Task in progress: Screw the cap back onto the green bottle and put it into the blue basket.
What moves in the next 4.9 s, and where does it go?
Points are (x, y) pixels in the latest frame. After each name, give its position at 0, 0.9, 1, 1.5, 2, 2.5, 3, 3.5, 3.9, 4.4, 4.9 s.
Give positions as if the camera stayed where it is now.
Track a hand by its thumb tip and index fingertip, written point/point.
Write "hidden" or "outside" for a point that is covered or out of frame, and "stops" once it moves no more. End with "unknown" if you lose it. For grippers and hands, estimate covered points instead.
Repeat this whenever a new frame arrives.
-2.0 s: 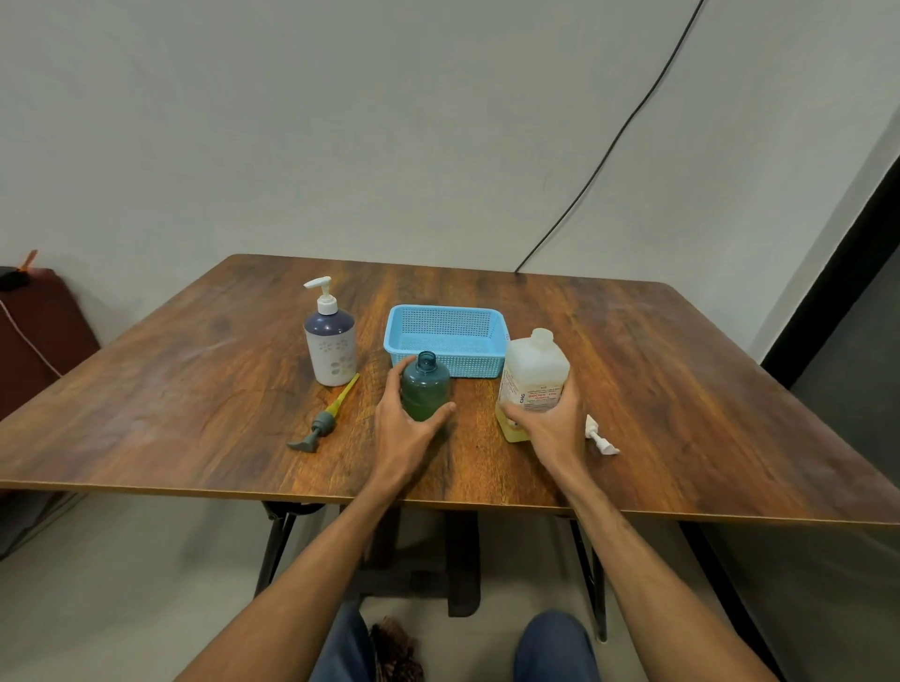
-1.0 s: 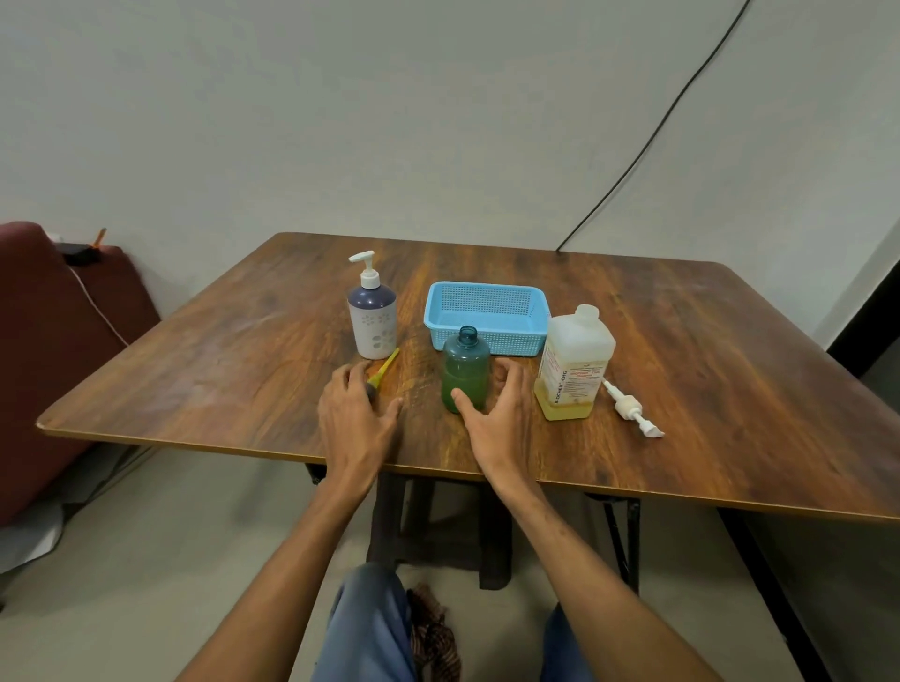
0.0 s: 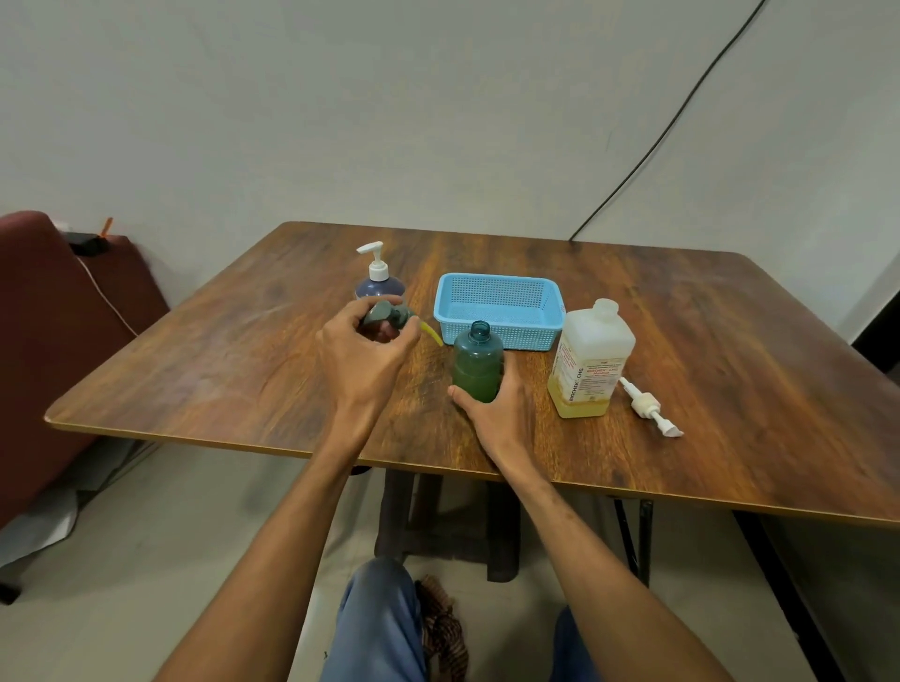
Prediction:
dark green pump cap: (391, 315) (473, 274) (476, 285) (481, 309) stops
left hand: (414, 317)/(398, 303) (487, 290)/(475, 287) (492, 303)/(477, 295) (493, 325)/(476, 309) (474, 335)/(466, 298) (479, 330)/(483, 309) (483, 329)/(485, 311) (478, 332)/(483, 312) (487, 325)/(484, 309) (484, 328)/(483, 309) (483, 333)/(483, 313)

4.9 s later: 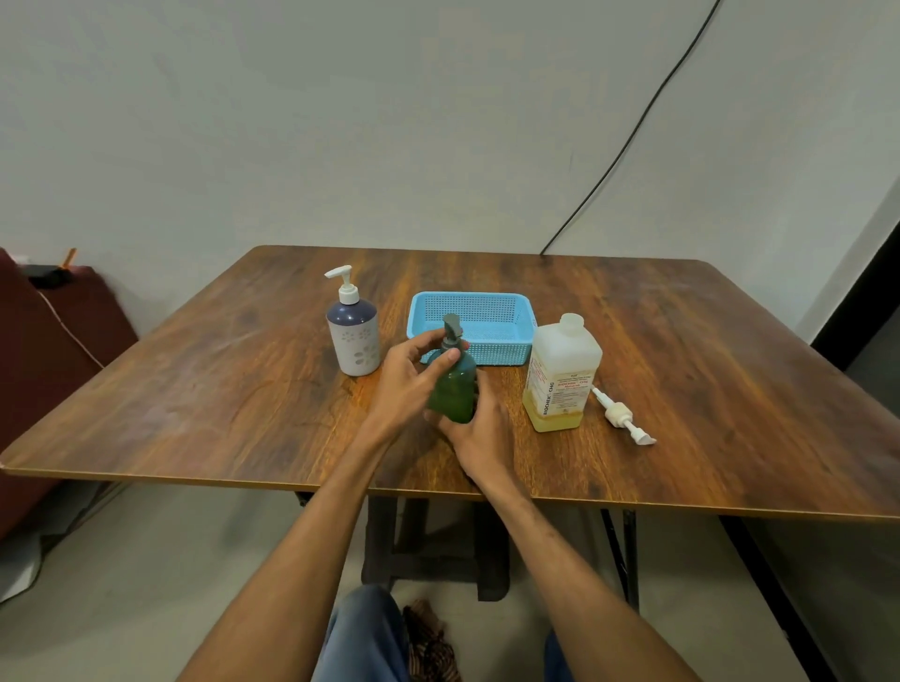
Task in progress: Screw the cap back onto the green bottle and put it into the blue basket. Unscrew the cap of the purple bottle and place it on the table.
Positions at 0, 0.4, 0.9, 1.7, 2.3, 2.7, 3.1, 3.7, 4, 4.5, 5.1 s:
green bottle: (454, 387) (457, 386) (453, 387) (440, 344) (441, 291) (445, 305) stops
dark green pump cap: (451, 330) (451, 330) (451, 329) (437, 292) (444, 249) (444, 270) stops
purple bottle: (354, 337) (354, 337) (354, 337) (354, 337) (354, 337) (354, 337) (354, 337) (354, 337) (354, 336) (375, 350) (447, 390)
white pump cap: (346, 285) (346, 285) (346, 285) (346, 285) (346, 285) (346, 285) (346, 285) (346, 285) (346, 285) (365, 299) (446, 340)
left hand: (454, 352)/(454, 331) (460, 350)/(453, 331) (458, 347)/(444, 328) (465, 356)/(424, 309) (459, 304)/(435, 274) (457, 320)/(435, 290) (444, 321)/(419, 285) (359, 356)/(334, 338) (377, 344)/(319, 311) (396, 357)/(352, 317) (473, 403)/(432, 347)
right hand: (425, 410)/(462, 366) (433, 408)/(464, 363) (423, 411)/(462, 365) (443, 432)/(470, 372) (444, 425)/(471, 367) (443, 427)/(469, 369) (447, 419)/(469, 369) (453, 423)/(465, 380) (454, 420)/(464, 381) (454, 417)/(464, 380) (438, 425)/(471, 361)

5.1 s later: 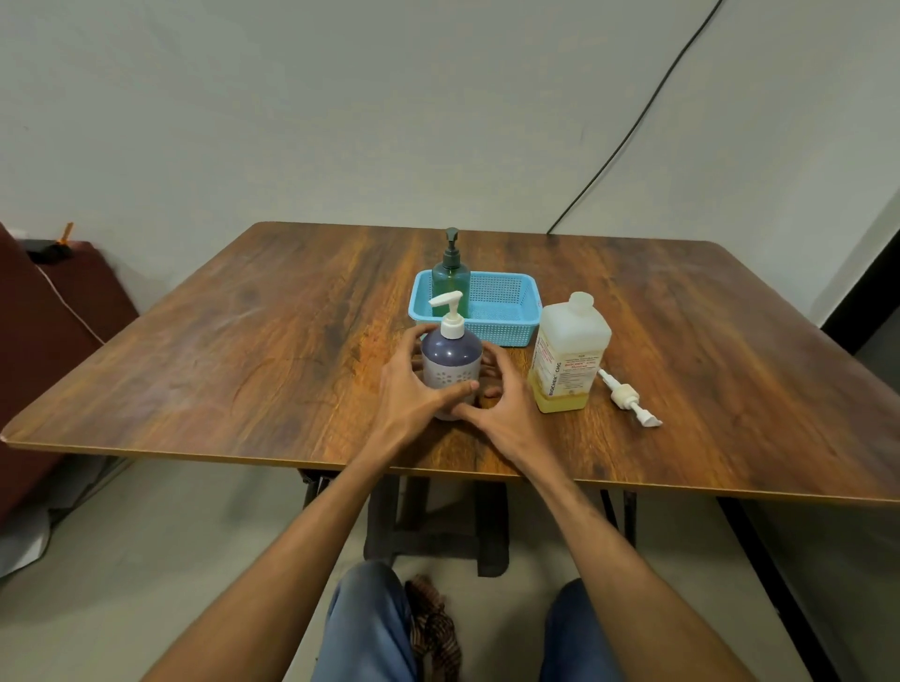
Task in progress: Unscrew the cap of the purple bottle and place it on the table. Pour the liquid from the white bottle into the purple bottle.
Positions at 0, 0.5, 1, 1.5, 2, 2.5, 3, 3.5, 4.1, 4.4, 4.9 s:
white pump cap: (451, 318) (457, 315) (460, 318) (459, 311) (458, 314) (443, 266) (366, 270) (364, 316) (372, 372) stops
left hand: (478, 383)/(437, 326) (459, 330)/(455, 302) (477, 333)/(461, 311) (467, 326)/(467, 304) (464, 328)/(459, 304) (459, 284)/(443, 268) (388, 278)/(364, 264) (385, 320)/(367, 308) (388, 375)/(374, 361) (397, 380)/(370, 357) (448, 380)/(414, 334)
right hand: (442, 404)/(476, 341) (442, 398)/(472, 340) (444, 398)/(476, 339) (443, 399)/(475, 338) (444, 399)/(476, 341) (443, 399)/(476, 341) (441, 402)/(472, 344) (445, 399)/(476, 342) (444, 398)/(479, 341) (445, 396)/(481, 341) (455, 407)/(494, 357)

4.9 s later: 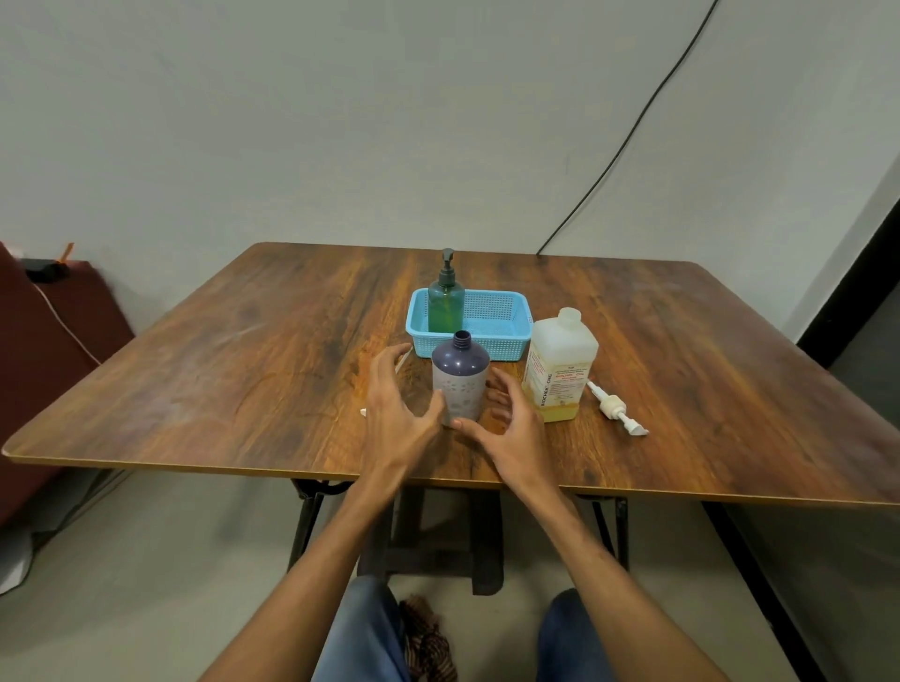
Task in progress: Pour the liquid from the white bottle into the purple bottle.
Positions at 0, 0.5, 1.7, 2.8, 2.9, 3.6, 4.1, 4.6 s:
purple bottle: (460, 380) (470, 373) (474, 360) stops
white square bottle: (558, 366) (558, 366) (548, 322) (558, 314) stops
left hand: (446, 391)/(413, 348) (499, 390)/(447, 342) (498, 372)/(451, 325) stops
right hand: (452, 418)/(489, 369) (532, 376)/(608, 347) (556, 358)/(550, 295) (571, 355)/(548, 291) (571, 354)/(549, 291) (572, 353)/(547, 291) (570, 348)/(546, 289) (572, 346)/(548, 288)

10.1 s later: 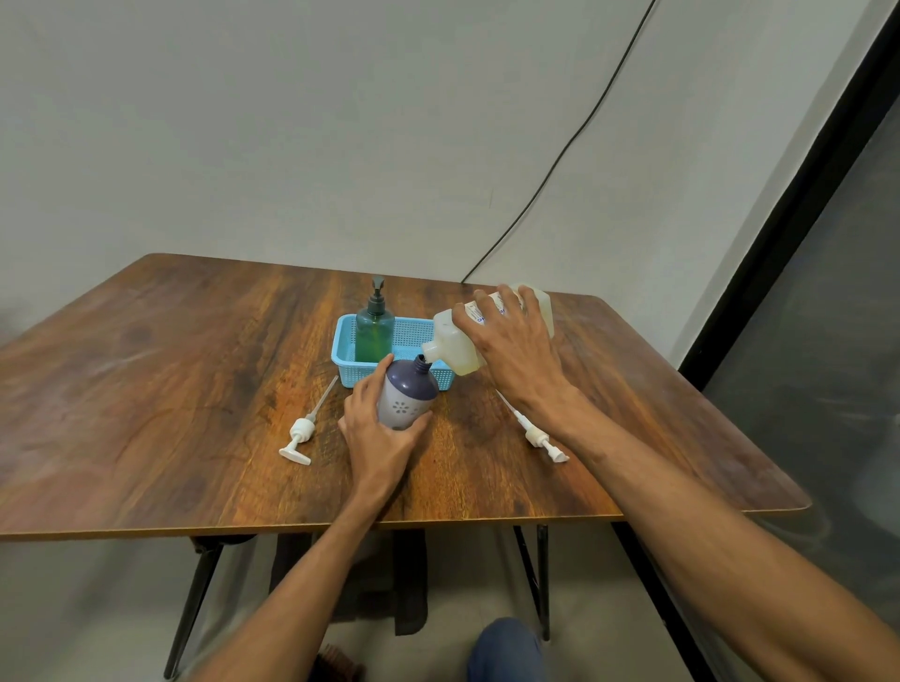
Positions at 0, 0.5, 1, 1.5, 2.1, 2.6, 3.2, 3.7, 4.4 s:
white square bottle: (487, 329) (487, 327) (486, 326) (484, 323) (483, 318) (480, 314) (481, 313) (480, 311) (484, 328)
right hand: (498, 359)/(475, 317) (496, 355)/(472, 314) (494, 351)/(471, 313) (495, 346)/(469, 310) (492, 351)/(466, 308) (491, 340)/(463, 305) (487, 338)/(459, 303) (487, 337)/(457, 300) (492, 359)/(467, 310)

